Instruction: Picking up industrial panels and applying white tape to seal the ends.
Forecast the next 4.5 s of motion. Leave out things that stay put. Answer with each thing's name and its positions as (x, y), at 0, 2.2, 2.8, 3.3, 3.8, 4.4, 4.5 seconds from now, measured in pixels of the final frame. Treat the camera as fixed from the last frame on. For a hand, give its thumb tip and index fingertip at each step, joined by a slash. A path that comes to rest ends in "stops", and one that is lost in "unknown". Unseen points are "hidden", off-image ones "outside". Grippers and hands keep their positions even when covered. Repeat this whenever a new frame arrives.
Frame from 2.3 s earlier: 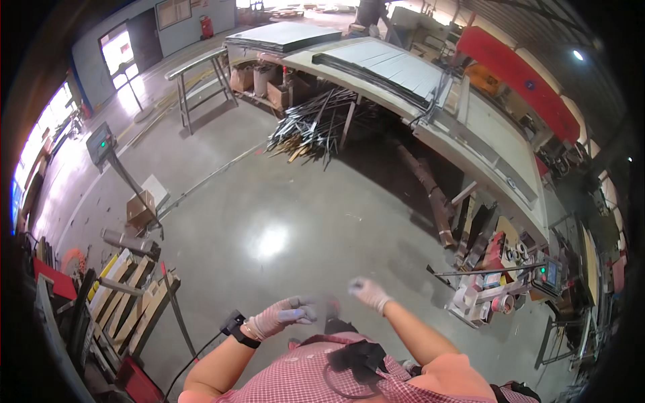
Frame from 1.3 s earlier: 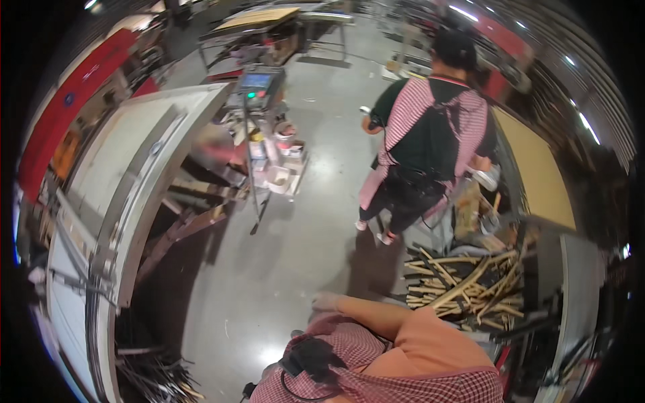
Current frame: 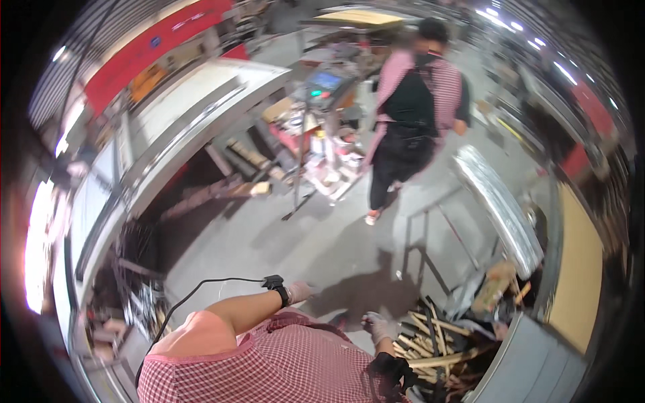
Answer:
foil-wrapped metal bench: (93, 383) (93, 383) (92, 388) (89, 379) (80, 369) (73, 360) (73, 360)
left hand: (319, 291)/(318, 291) outside unknown
right hand: (371, 314)/(370, 311) (125, 389)/(127, 390) (106, 401)/(111, 402) (101, 392)/(104, 390) (80, 350)/(83, 349) (77, 344)/(77, 342) (75, 343)/(77, 341)

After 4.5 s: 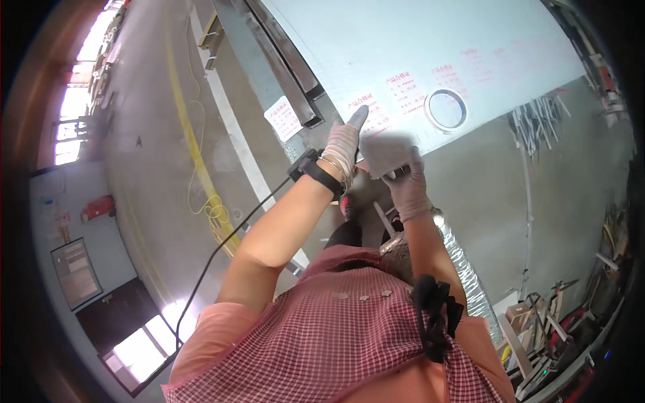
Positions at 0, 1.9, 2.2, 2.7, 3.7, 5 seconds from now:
roll of white tape: (445, 109) (465, 165) (445, 181) (402, 214) (452, 236) (401, 184)
bundle of long white panels: (329, 60) (375, 135) (375, 135) (375, 135) (380, 148) (371, 138)
left hand: (359, 104)/(361, 114) (362, 219)/(363, 231) (391, 194)/(398, 188) (385, 215)/(384, 203) (411, 252)/(409, 234) (397, 205)/(394, 186)
right hand: (410, 159)/(400, 149) (458, 190)/(451, 166) (424, 185)/(412, 182) (407, 217)/(416, 173) (451, 238)/(450, 225) (385, 205)/(401, 164)

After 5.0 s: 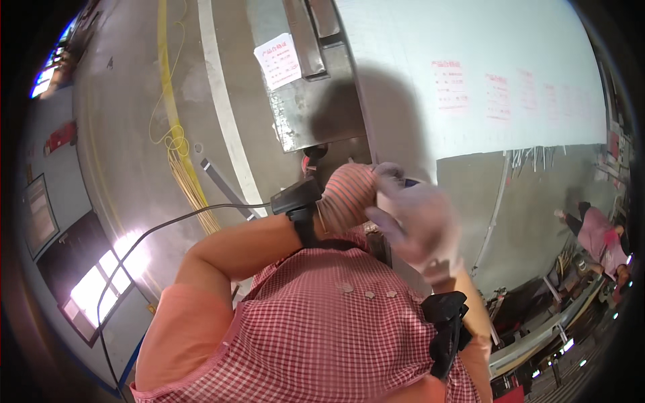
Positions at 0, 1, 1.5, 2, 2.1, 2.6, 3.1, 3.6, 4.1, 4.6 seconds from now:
roll of white tape: (408, 186) (457, 222) (409, 203) (361, 186) (395, 192) hidden hidden hidden hidden hidden
bundle of long white panels: (393, 126) (403, 194) (409, 178) (399, 171) (395, 170) (418, 209) (290, 269) (294, 267) (297, 265) (303, 278)
left hand: (391, 202)/(393, 180) (392, 252)/(384, 236) (381, 170)/(390, 162) (351, 176)/(358, 165) (379, 196)/(383, 172) (412, 177)/(384, 139) (272, 210)/(288, 209) (317, 278)/(330, 289) (322, 292)/(326, 291) (312, 283)/(320, 281)
right hand: (388, 213)/(420, 169) (429, 260)/(426, 239) (422, 169)/(412, 168) (383, 208)/(422, 167) (389, 211)/(429, 165) (443, 178)/(443, 178) (356, 328)/(355, 317) (329, 281)/(327, 287) (332, 295)/(335, 295) (333, 325)/(341, 306)

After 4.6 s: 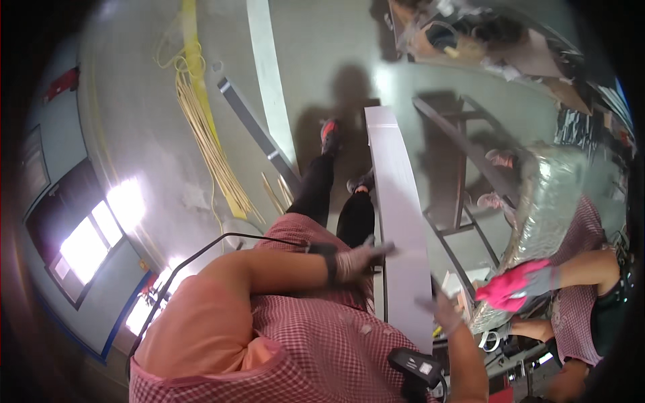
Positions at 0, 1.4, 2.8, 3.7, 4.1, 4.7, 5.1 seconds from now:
right hand: (411, 299)/(418, 271) (558, 332)/(564, 273) (533, 152)/(527, 144) (587, 112)/(583, 103) (603, 130)/(587, 118) unknown

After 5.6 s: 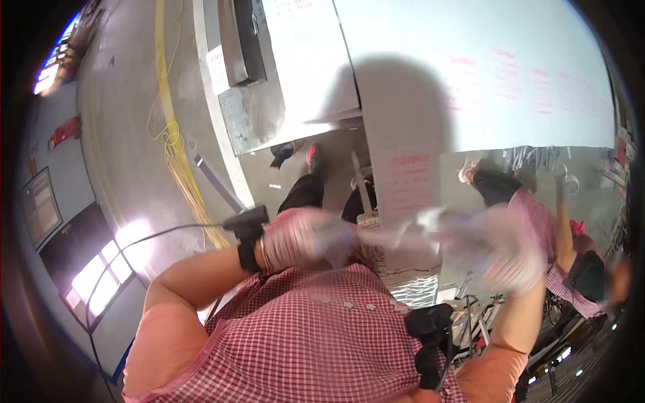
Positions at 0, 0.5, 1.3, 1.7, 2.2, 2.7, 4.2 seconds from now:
roll of white tape: (443, 227) hidden hidden (442, 236) (472, 198) (407, 212) (402, 230)
bundle of long white panels: (398, 106) (398, 106) (398, 106) (392, 118) (397, 131) stops
left hand: (346, 241)/(348, 249) (369, 180)/(384, 174) (398, 214)/(395, 182) (386, 209)/(378, 181) (350, 215)/(349, 222) (363, 180)/(374, 172) (374, 258)/(370, 248)
right hand: (453, 244)/(443, 217) (424, 192)/(442, 167) (445, 187)/(442, 179) (434, 244)/(438, 219) (451, 216)/(449, 192) (408, 197)/(437, 162) (391, 280)/(387, 250)

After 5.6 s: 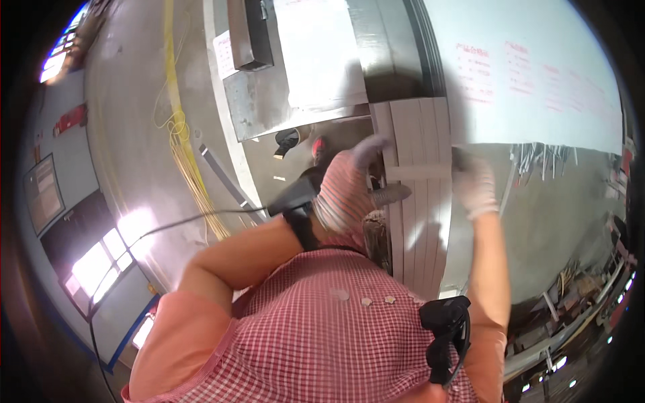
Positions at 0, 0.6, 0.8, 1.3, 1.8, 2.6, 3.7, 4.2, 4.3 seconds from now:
roll of white tape: (459, 161) hidden hidden hidden hidden hidden hidden (438, 138) (446, 151)
bundle of long white panels: (420, 196) (328, 257) (325, 282) (331, 271) (333, 264) (361, 220) hidden hidden hidden
bundle of long white panels: (469, 50) (469, 50) (469, 50) hidden hidden hidden outside outside outside
left hand: (395, 184)/(383, 143) (303, 210)/(326, 204) (316, 223)/(329, 228) (344, 304)/(342, 302) (326, 301)/(335, 292) (316, 166)/(364, 143) (452, 106)/(411, 53) (438, 60)/(401, 47) (438, 78)/(409, 53)
right hand: (445, 163)/(445, 162) (378, 331)/(374, 323) (347, 361)/(353, 347) (350, 298)/(343, 299) (348, 337)/(359, 323) (349, 324)/(376, 299) (454, 202)/(452, 194) (463, 131)/(454, 114) (456, 143)/(451, 127)

